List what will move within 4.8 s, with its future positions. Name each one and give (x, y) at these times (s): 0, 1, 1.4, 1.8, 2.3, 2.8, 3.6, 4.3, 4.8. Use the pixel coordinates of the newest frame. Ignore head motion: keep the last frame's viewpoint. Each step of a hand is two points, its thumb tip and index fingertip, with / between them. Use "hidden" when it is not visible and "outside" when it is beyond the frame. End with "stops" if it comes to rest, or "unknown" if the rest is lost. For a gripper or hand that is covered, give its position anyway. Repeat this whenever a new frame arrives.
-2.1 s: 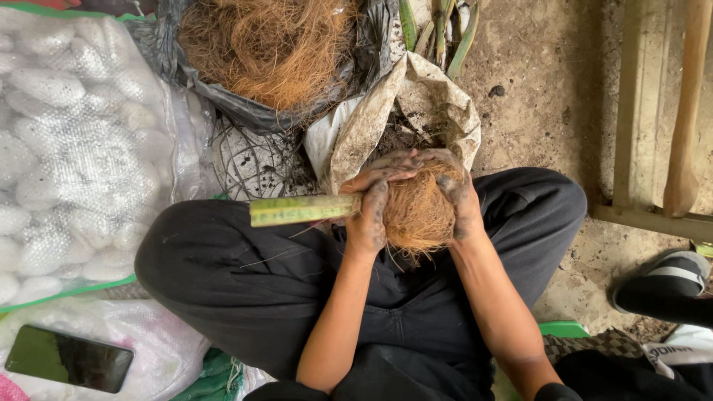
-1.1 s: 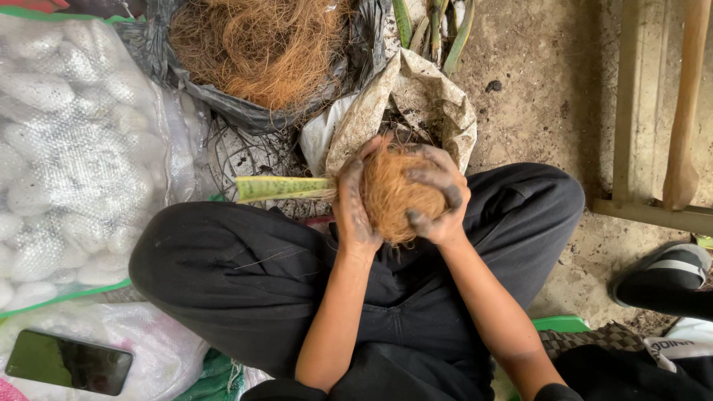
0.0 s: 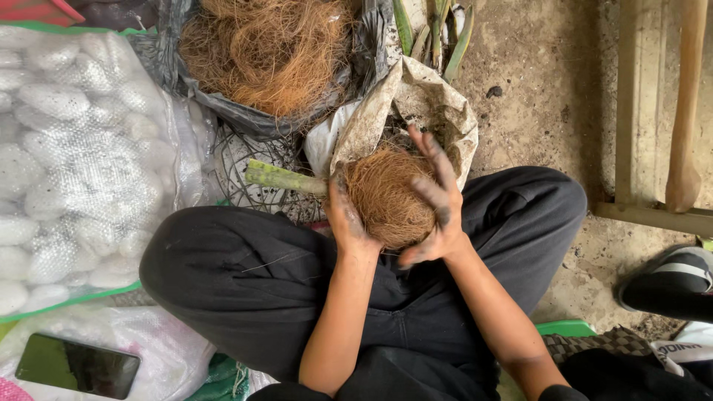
coconut fiber ball with snake plant: (390, 198) (396, 195) (409, 205) (408, 203) (391, 190) (393, 186) (408, 204) (394, 196) (411, 197)
left hand: (336, 180)/(356, 165) (344, 171)/(372, 162) (367, 179)/(401, 180) (360, 181)/(389, 168) (329, 166)/(359, 155) (331, 175)/(351, 158) (377, 176)/(396, 166) (336, 167)/(369, 163) (381, 187)/(382, 156)
right hand: (413, 245)/(421, 168) (435, 243)/(437, 162) (438, 181)/(421, 148) (422, 199)/(419, 165) (399, 245)/(409, 182) (439, 203)/(435, 158) (414, 206)/(409, 184) (436, 275)/(484, 167) (462, 185)/(429, 164)

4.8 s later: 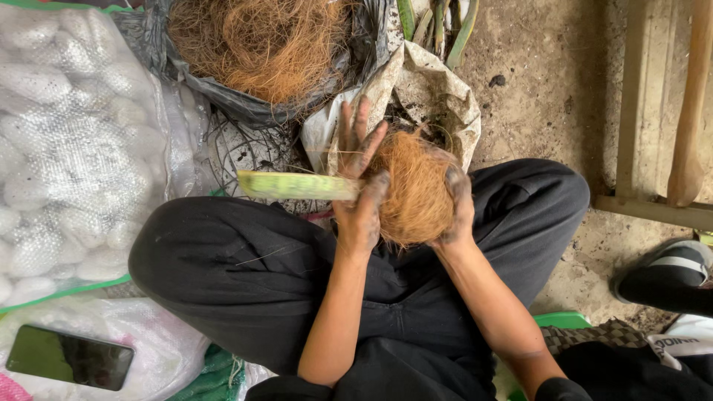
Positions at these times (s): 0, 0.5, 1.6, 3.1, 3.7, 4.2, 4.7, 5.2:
coconut fiber ball with snake plant: (411, 189) (411, 195) (403, 191) (415, 188) (414, 189) (404, 190) (390, 189) (404, 189)
left hand: (380, 179)/(382, 147) (358, 166)/(381, 144) (349, 159)/(371, 164) (388, 169)/(396, 151) (388, 177)/(403, 161) (348, 158)/(371, 136) (331, 164)/(352, 146) (353, 162)/(377, 170)
right hand: (463, 178)/(430, 155) (422, 224)/(420, 178) (445, 206)/(441, 131) (433, 176)/(425, 147) (446, 183)/(426, 154) (412, 210)/(416, 158) (417, 231)/(420, 159) (448, 196)/(435, 140)

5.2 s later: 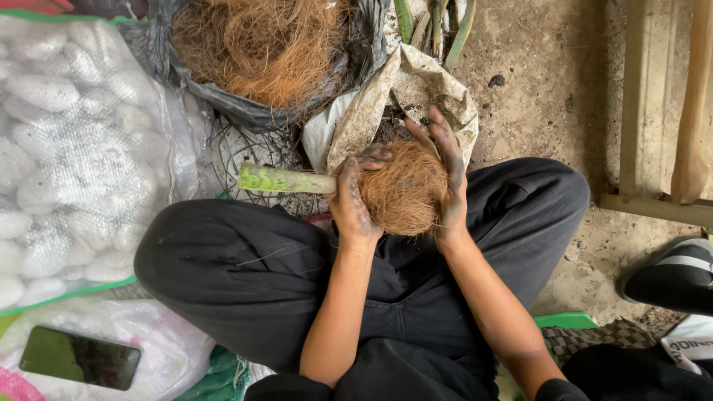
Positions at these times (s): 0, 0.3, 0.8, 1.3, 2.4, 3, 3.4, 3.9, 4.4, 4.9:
coconut fiber ball with snake plant: (403, 188) (413, 194) (407, 193) (401, 194) (395, 187) (398, 188) (414, 198) (417, 200) (415, 200) (408, 190)
left hand: (353, 163)/(376, 171) (379, 184)/(399, 171) (364, 168)/(385, 159) (347, 163)/(375, 162) (342, 160)/(365, 158) (349, 160)/(358, 155) (377, 165)/(389, 155) (383, 180)/(403, 179) (384, 177)/(400, 172) (363, 161)/(386, 155)
right hand: (446, 195)/(432, 140) (438, 188)/(429, 162) (418, 194)/(417, 160) (433, 217)/(436, 153) (437, 203)/(428, 145) (437, 201)/(429, 147) (436, 174)/(422, 146) (445, 178)/(423, 152) (440, 172)/(433, 156) (425, 188)/(424, 146)

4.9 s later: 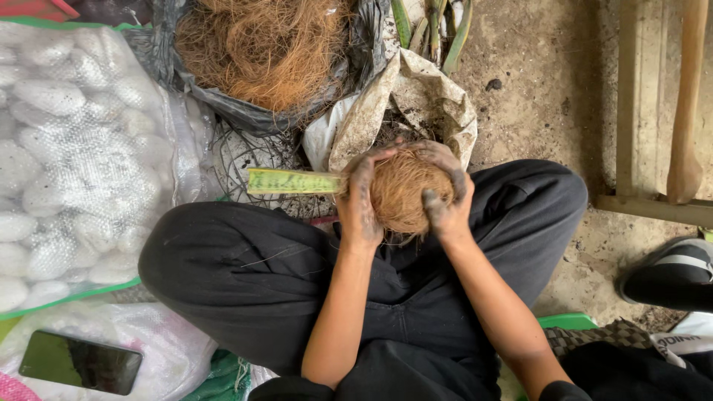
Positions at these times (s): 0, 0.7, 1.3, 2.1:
left hand: (364, 164)/(386, 158) (378, 170)/(389, 154) (389, 176)/(402, 175) (358, 163)/(374, 163)
right hand: (425, 190)/(424, 148) (433, 183)/(420, 154) (442, 185)/(424, 160) (452, 189)/(443, 127)

